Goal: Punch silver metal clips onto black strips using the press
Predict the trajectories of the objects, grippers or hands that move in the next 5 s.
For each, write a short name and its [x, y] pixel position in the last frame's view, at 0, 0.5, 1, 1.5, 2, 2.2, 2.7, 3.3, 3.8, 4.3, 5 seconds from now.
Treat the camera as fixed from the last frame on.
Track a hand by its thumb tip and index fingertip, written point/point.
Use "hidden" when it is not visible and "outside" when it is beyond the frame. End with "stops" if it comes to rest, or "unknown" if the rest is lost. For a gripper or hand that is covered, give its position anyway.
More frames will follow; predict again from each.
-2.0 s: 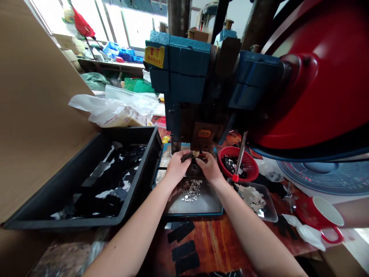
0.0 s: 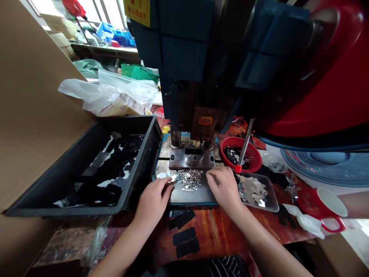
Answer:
black strip: [194, 152] [191, 150] [194, 149] [192, 150] [193, 151] [193, 151] [194, 151] [194, 151] [206, 149] hidden hidden
left hand: [172, 185]/[172, 181] [169, 179]/[171, 178] [190, 149]/[191, 149] [189, 148]/[191, 147] [179, 158]/[181, 156] [181, 164]/[181, 159] [194, 161]/[188, 148] [170, 179]/[167, 166] [172, 189]/[170, 174] [174, 187]/[174, 175] [175, 185]/[177, 182]
right hand: [209, 175]/[206, 176] [194, 155]/[192, 152] [201, 155]/[196, 149] [195, 158]/[193, 151] [242, 165]/[226, 163] [242, 169]/[226, 167] [240, 170]/[226, 168] [233, 161]/[220, 161] [209, 147]/[211, 150] [208, 182]/[205, 183] [199, 157]/[197, 159]

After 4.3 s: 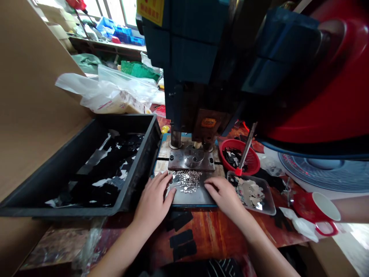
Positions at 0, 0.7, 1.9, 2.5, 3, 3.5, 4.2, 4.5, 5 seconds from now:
black strip: [181, 220] [181, 220] [180, 222] [189, 214] [190, 206] [189, 191] [191, 150] [192, 149] [194, 153]
left hand: [173, 188]/[173, 176] [174, 187]/[176, 183] [166, 207]/[171, 199] [185, 222]/[193, 215] [179, 206]/[186, 203] [183, 193]/[185, 183] [188, 151]/[191, 145] [189, 151]/[194, 146] [174, 170]/[176, 167]
right hand: [207, 184]/[204, 185] [200, 159]/[197, 161] [192, 229]/[192, 227] [194, 208]/[192, 206] [201, 200]/[195, 198] [198, 192]/[194, 184] [198, 150]/[196, 148] [198, 151]/[196, 148] [212, 175]/[207, 174]

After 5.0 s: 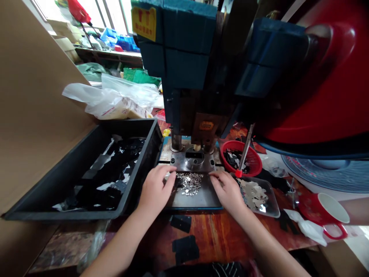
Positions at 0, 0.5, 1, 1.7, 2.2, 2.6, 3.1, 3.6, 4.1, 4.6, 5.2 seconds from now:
black strip: hidden hidden hidden hidden hidden hidden hidden hidden [166, 218] [166, 221] [160, 227]
left hand: [175, 173]/[177, 170] [176, 187]/[175, 176] [178, 183]/[177, 177] [180, 170]/[181, 170] [187, 155]/[187, 154] [189, 152]/[190, 152] [188, 151]/[188, 148] [171, 172]/[172, 167] [157, 223]/[162, 220] [159, 229]/[162, 222] [155, 233]/[159, 229]
right hand: [213, 177]/[208, 176] [212, 201]/[207, 193] [214, 210]/[209, 207] [196, 152]/[195, 153] [198, 159]/[195, 154] [198, 161]/[195, 154] [199, 161]/[197, 155] [236, 176]/[225, 169] [201, 156]/[203, 153] [248, 162]/[249, 158] [188, 230]/[186, 231]

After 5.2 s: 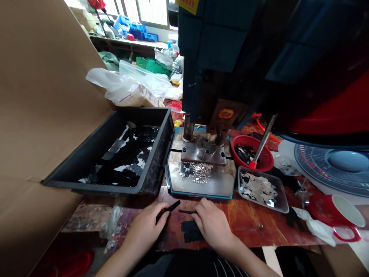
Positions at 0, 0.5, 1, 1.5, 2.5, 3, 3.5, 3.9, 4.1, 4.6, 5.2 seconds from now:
black strip: [171, 208] [200, 198] [202, 194] [196, 187] [194, 172] [200, 167] [204, 158] [204, 144] [204, 143] [205, 141] [206, 145]
black strip: [189, 211] [218, 183] stops
left hand: [166, 212]/[169, 210] [193, 198]/[196, 193] [195, 198]/[199, 189] [189, 190]/[193, 183] [187, 177]/[190, 169] [194, 172]/[198, 164] [200, 159]/[200, 152] [201, 143]/[203, 141] [201, 142]/[204, 140] [201, 143]/[206, 139] [185, 164]/[187, 161]
right hand: [196, 213]/[194, 214] [223, 184]/[224, 193] [223, 183]/[217, 182] [211, 175]/[209, 176] [209, 149]/[206, 145] [210, 163]/[203, 164] [213, 160]/[209, 155] [212, 145]/[210, 143] [212, 144]/[210, 141] [210, 144]/[209, 143] [231, 174]/[225, 172]

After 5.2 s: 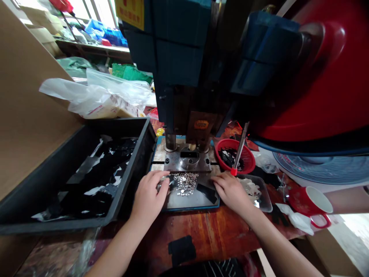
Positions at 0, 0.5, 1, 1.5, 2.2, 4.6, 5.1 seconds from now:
black strip: [189, 155] [189, 155] [189, 155] [189, 155] [187, 153] hidden [202, 151]
left hand: [167, 179]/[169, 175] [166, 186]/[167, 179] [175, 181]/[171, 179] [167, 177]/[169, 173] [175, 161]/[176, 159] [161, 184]/[163, 177] [173, 199]/[179, 193]
right hand: [217, 182]/[211, 180] [221, 191]/[214, 184] [223, 205]/[217, 199] [222, 201]/[217, 200] [190, 159]/[188, 156] [236, 175]/[221, 174] [198, 151]/[199, 152]

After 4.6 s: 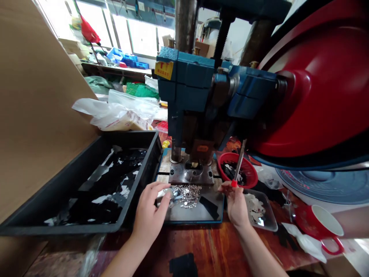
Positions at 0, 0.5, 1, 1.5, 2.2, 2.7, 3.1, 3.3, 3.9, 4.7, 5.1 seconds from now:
black strip: hidden hidden [212, 207] [178, 209] [184, 194] stops
left hand: [167, 193]/[170, 187] [179, 210]/[183, 203] [213, 209]/[212, 204] [183, 209]/[186, 201] [181, 192]/[181, 189] [179, 193]/[180, 191] [179, 193]/[179, 191] [179, 191]/[179, 188] [176, 191]/[180, 184] [177, 196]/[180, 186] [177, 197]/[177, 185]
right hand: [239, 188]/[224, 187] [202, 163]/[203, 165] [225, 183]/[223, 179] [204, 189]/[201, 189] [202, 189]/[201, 189] [203, 176]/[202, 177] [196, 174]/[193, 168] [199, 179]/[196, 171] [190, 195]/[187, 191] [194, 202]/[189, 195] [194, 203]/[188, 195]

